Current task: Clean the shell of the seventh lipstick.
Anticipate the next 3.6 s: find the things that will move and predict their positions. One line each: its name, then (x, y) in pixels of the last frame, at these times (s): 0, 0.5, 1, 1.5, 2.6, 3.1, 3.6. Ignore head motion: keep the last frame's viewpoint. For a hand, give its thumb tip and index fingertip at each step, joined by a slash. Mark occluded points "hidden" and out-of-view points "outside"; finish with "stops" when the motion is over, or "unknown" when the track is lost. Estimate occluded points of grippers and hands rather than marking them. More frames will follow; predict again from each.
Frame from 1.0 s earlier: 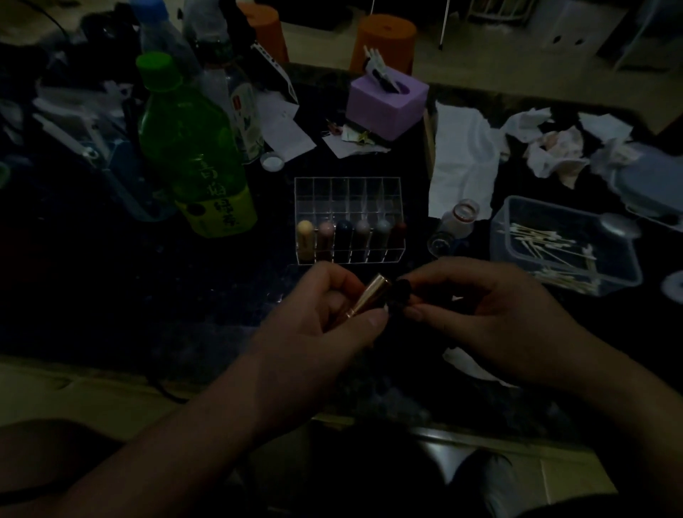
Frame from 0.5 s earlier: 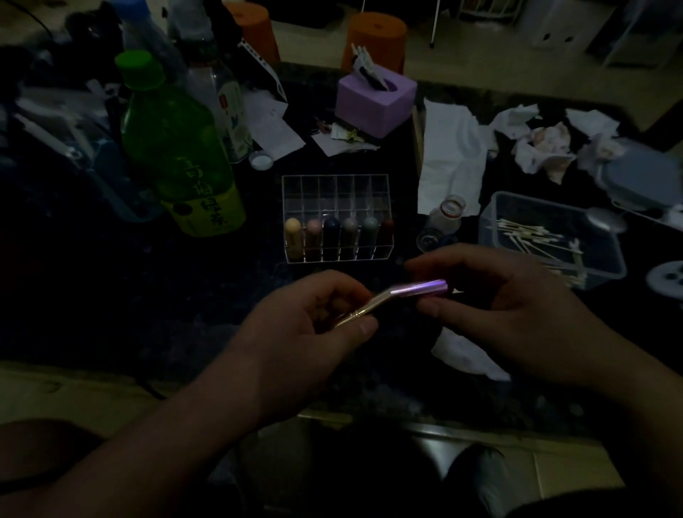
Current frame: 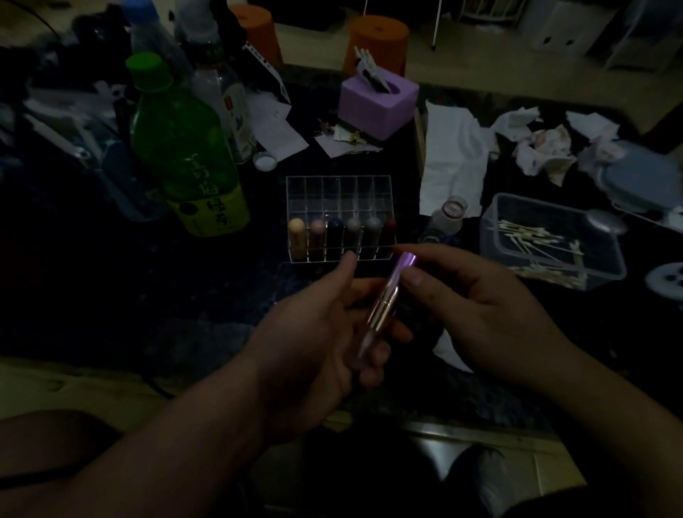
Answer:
lipstick tube with gold neck: (372, 329) (376, 339) (376, 310) (400, 199) hidden hidden (384, 215)
shiny purple lipstick cap: (400, 270) (384, 278) (391, 281) (435, 154) hidden hidden (390, 193)
left hand: (361, 257)/(420, 296) (377, 283)/(412, 309) (395, 317)/(404, 310) (356, 231)/(357, 236) (345, 216)/(344, 241) (351, 230)/(347, 256) (346, 230)/(342, 240)
right hand: (407, 274)/(389, 248) (365, 379)/(384, 222) (399, 287)/(394, 255) (425, 154)/(440, 124) (388, 196)/(390, 180) (390, 194)/(387, 181) (406, 198)/(414, 164)

